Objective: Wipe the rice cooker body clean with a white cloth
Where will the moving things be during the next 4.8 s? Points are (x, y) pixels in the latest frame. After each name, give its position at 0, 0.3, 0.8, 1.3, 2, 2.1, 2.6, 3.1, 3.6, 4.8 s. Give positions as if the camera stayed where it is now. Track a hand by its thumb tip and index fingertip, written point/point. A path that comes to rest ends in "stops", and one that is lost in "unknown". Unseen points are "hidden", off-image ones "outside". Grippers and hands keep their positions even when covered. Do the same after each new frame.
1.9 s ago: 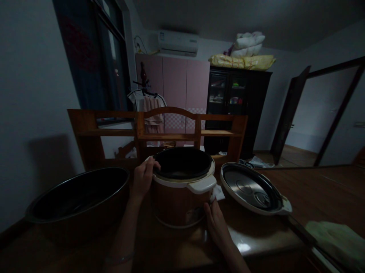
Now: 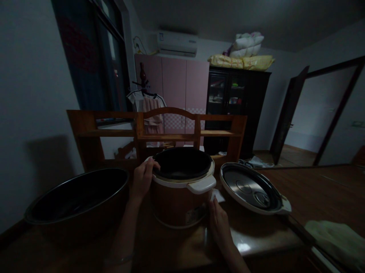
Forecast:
white cloth: (217, 196) (219, 194) (220, 192) (219, 193) (219, 191) (216, 195) (207, 203) (218, 192) (219, 195) (220, 192)
right hand: (211, 202)/(210, 193) (210, 203)/(212, 192) (210, 203)/(212, 191) (209, 203)/(213, 192) (204, 213)/(210, 195) (200, 218)/(207, 196) (200, 219)/(198, 200) (206, 209)/(205, 195) (213, 203)/(207, 201) (210, 207)/(214, 190)

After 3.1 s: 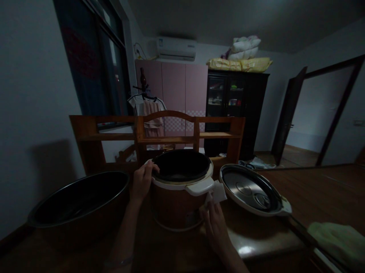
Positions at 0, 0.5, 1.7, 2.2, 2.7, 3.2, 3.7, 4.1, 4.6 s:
right hand: (206, 211)/(205, 197) (212, 204)/(206, 203) (209, 209)/(213, 192) (210, 212)/(213, 194) (211, 213)/(212, 195) (212, 214)/(211, 196) (212, 214)/(210, 197) (211, 216)/(208, 199) (211, 213)/(209, 196)

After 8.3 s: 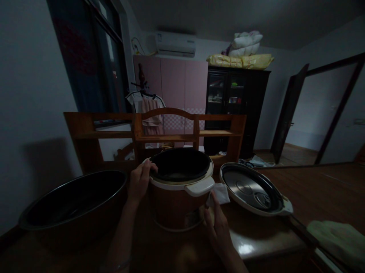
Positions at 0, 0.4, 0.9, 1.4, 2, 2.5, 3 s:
right hand: (208, 211)/(212, 193) (209, 208)/(213, 191) (209, 206)/(215, 191) (207, 206)/(210, 194) (210, 203)/(208, 194) (208, 208)/(213, 191) (211, 203)/(210, 192)

